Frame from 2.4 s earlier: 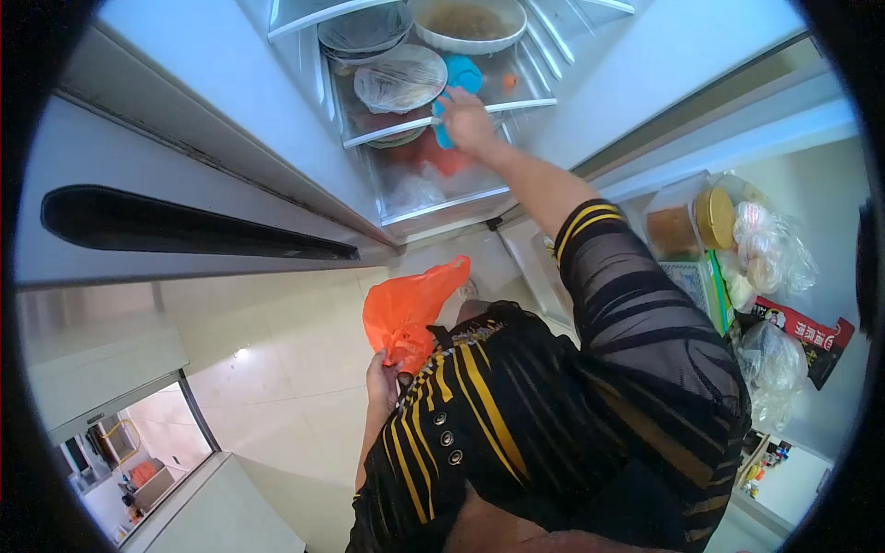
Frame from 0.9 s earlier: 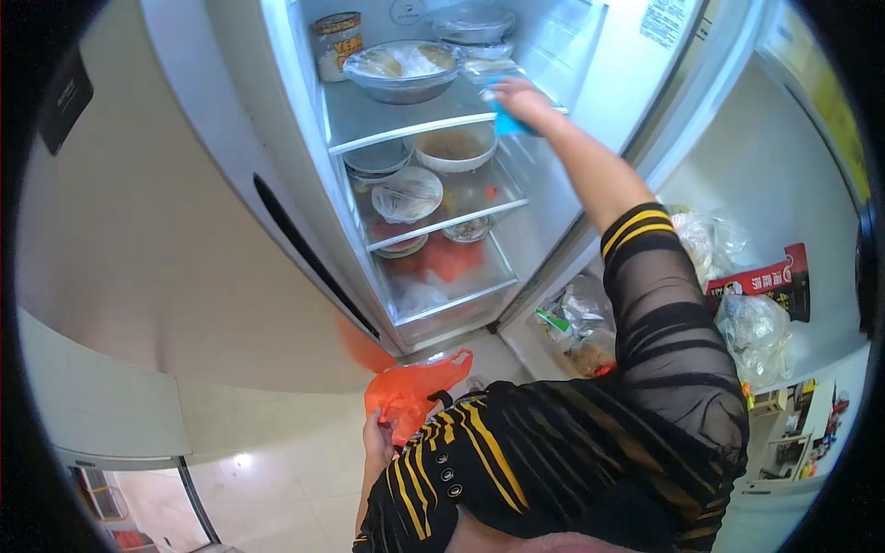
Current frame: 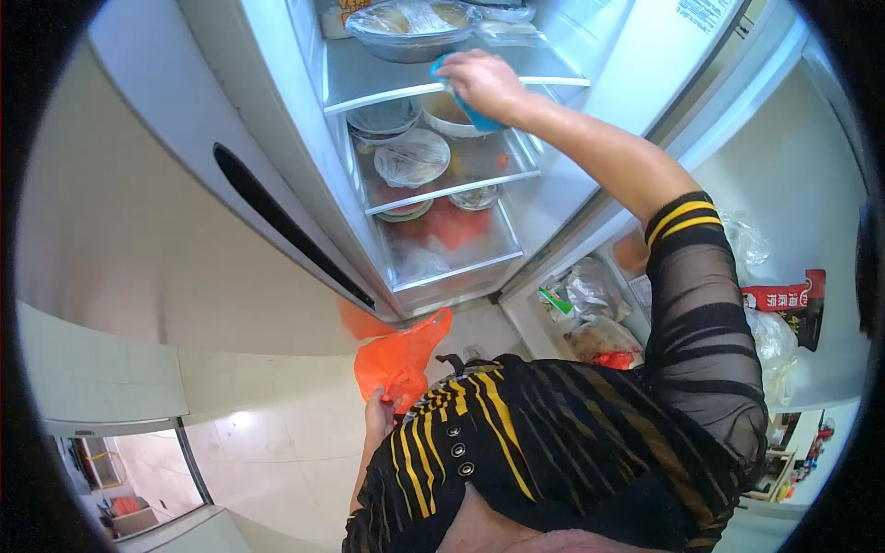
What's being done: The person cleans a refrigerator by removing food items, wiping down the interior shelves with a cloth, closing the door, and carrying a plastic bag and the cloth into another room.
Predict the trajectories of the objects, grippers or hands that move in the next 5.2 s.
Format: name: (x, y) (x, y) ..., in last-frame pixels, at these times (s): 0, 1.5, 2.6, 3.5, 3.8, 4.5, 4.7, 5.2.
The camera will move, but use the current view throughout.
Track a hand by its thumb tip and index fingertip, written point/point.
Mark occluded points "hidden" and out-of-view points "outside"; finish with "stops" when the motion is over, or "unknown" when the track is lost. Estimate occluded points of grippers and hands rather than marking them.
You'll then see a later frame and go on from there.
orange plastic bag: (397, 359) (401, 377) (380, 400) (406, 362) (407, 361) (397, 369) (393, 375) (401, 364)
blue cleaning cloth: (467, 97) (540, 31) (516, 323) (454, 278) (453, 275) (443, 274) (444, 269) (486, 175)
plastic-wrapped plate of food: (501, 4) outside (486, 286) (442, 231) stops
left hand: (379, 388)/(383, 395) (379, 402)/(384, 408) (365, 426)/(373, 424) (384, 405)/(394, 404) (382, 400)/(391, 401) (378, 419)/(384, 420) (375, 414)/(382, 415) (377, 390)/(384, 390)
right hand: (461, 80)/(446, 70) outside (515, 295)/(517, 301) (452, 253)/(457, 263) (453, 249)/(449, 261) (456, 255)/(450, 257) (450, 250)/(444, 255) (494, 155)/(495, 150)

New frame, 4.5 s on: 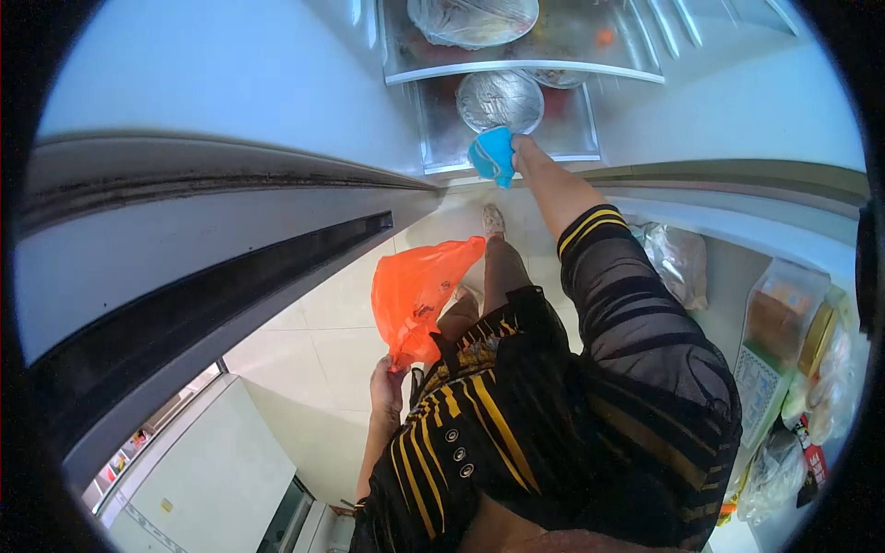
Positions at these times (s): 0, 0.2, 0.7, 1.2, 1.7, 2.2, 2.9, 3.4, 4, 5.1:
orange plastic bag: (416, 293) (411, 301) (422, 295) (438, 275) (430, 300) (419, 296) (407, 299) (405, 292) (409, 301) (421, 307)
blue cleaning cloth: (492, 155) (497, 155) (599, 59) (624, 77) hidden outside outside outside hidden outside
left hand: (387, 357)/(394, 358) (384, 351)/(392, 352) (388, 328)/(397, 327) (398, 311)/(407, 311) (393, 317)/(402, 314) (393, 330)/(395, 341) (376, 322)/(384, 324) (376, 334)/(387, 334) (357, 319)/(369, 314) (385, 341)/(389, 350)
right hand: (514, 135)/(506, 135) (509, 132)/(500, 137) (621, 37)/(621, 28) (635, 53)/(633, 39) unknown

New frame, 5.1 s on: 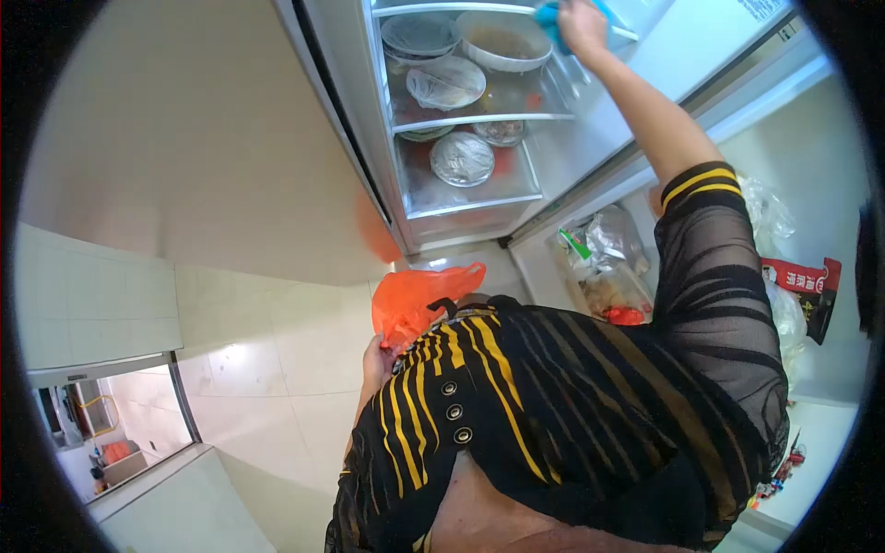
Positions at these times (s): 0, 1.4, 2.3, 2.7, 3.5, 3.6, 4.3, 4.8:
orange plastic bag: (412, 300) (403, 275) (401, 275) (413, 272) (398, 284) (396, 284) (397, 279) (402, 271)
blue cleaning cloth: (556, 22) (390, 105) (391, 114) (396, 74) (441, 21) (514, 13) (430, 4) outside
left hand: (382, 333)/(385, 341) (367, 314)/(376, 314) (377, 311)/(388, 309) (375, 300)/(381, 307) (364, 316)/(374, 315) (359, 324)/(368, 323) (368, 304)/(375, 308) (359, 302)/(367, 306)
right hand: (567, 9)/(568, 6) (390, 69)/(383, 70) (393, 88)/(389, 82) (402, 58)/(392, 45) (503, 3)/outside (565, 11)/outside outside outside

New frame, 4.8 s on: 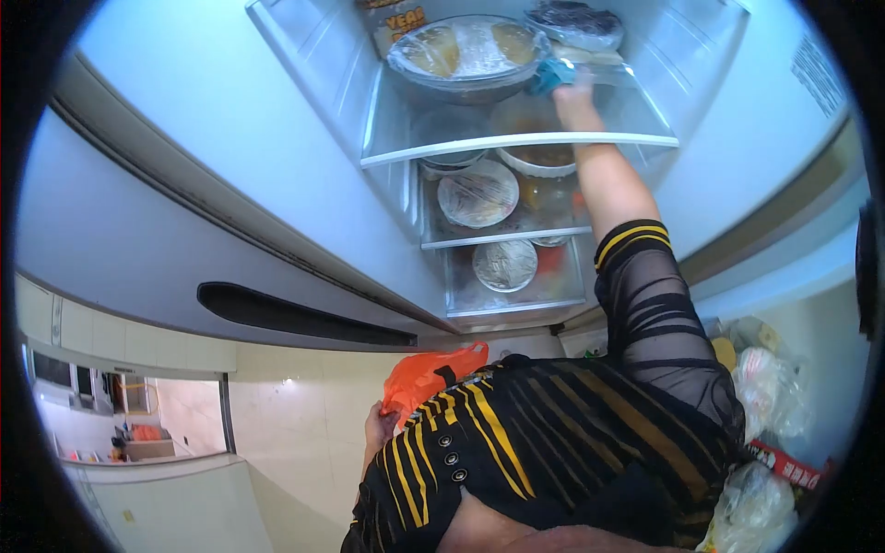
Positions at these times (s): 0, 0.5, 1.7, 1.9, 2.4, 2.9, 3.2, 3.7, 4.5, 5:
orange plastic bag: (423, 379) (417, 384) (417, 379) (409, 388) (385, 404) (407, 395) (420, 397) (412, 399) (406, 423) (442, 482)
blue cleaning cloth: (552, 76) (399, 103) (437, 129) (466, 155) (613, 227) (587, 212) (558, 229) (543, 428) (682, 500) (647, 526)
refrigerator door with shelves: (767, 380) (767, 380) (767, 380) (767, 380) (767, 380) (767, 380) (767, 380) (767, 380) (745, 386) (725, 440)
left hand: (379, 401)/(386, 405) (389, 421)/(396, 422) (383, 416)/(391, 418) (369, 414)/(376, 417) (360, 413)/(365, 416) (371, 416)/(377, 419) (383, 422)/(393, 425) (372, 417)/(379, 420) (385, 455)/(391, 456) (425, 484)/(430, 483)
right hand: (563, 51)/(552, 40) (436, 69)/(422, 65) (465, 110)/(452, 108) (512, 119)/(482, 120) (637, 205)/(631, 201) (560, 207)/(572, 191) (536, 226)/(535, 215) (535, 399)/(537, 410) (676, 486)/(677, 485) (651, 513)/(658, 502)

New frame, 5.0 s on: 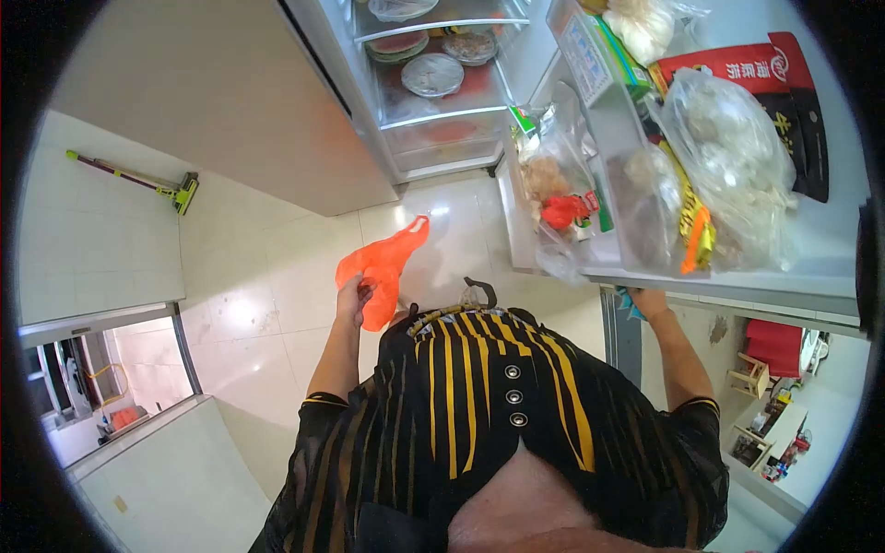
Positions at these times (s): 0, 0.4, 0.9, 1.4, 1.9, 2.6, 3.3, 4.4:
orange plastic bag: (379, 270) (374, 312) (314, 330) (279, 327) (284, 332) (287, 340) (312, 351) (341, 422)
blue cleaning cloth: (629, 303) (589, 317) (469, 224) (420, 149) (418, 151) (399, 277) (423, 385) (322, 442)
refrigerator door with shelves: (671, 138) (620, 195) (451, 97) (462, 50) (430, 82) stops
left hand: (360, 272)/(366, 274) (319, 317)/(328, 316) (285, 331)/(293, 327) (272, 351)/(279, 346) (257, 360)/(266, 352) (243, 393)/(241, 400) (254, 353)/(252, 348) (265, 440)/(272, 445)
right hand: (628, 282)/(632, 270) (566, 296)/(569, 283) (441, 214)/(435, 194) (395, 132)/(397, 119) (388, 145)/(379, 124) (373, 253)/(373, 252) (428, 361)/(427, 349) (330, 433)/(334, 430)

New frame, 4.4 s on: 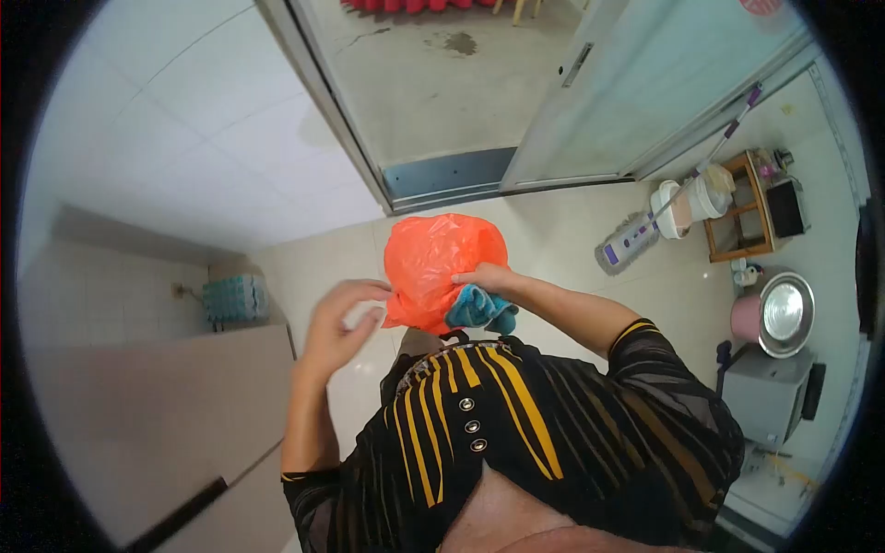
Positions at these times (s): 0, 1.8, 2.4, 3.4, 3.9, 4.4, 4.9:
orange plastic bag: (440, 265) (412, 171) (436, 208) (499, 12) (583, 11) outside outside
blue cleaning cloth: (480, 310) (386, 220) (427, 280) (556, 65) (583, 21) outside outside
right hand: (453, 281)/(464, 290) (393, 192)/(396, 204) (413, 237)/(433, 244) (550, 46)/(558, 48) (581, 12)/(584, 12) outside outside

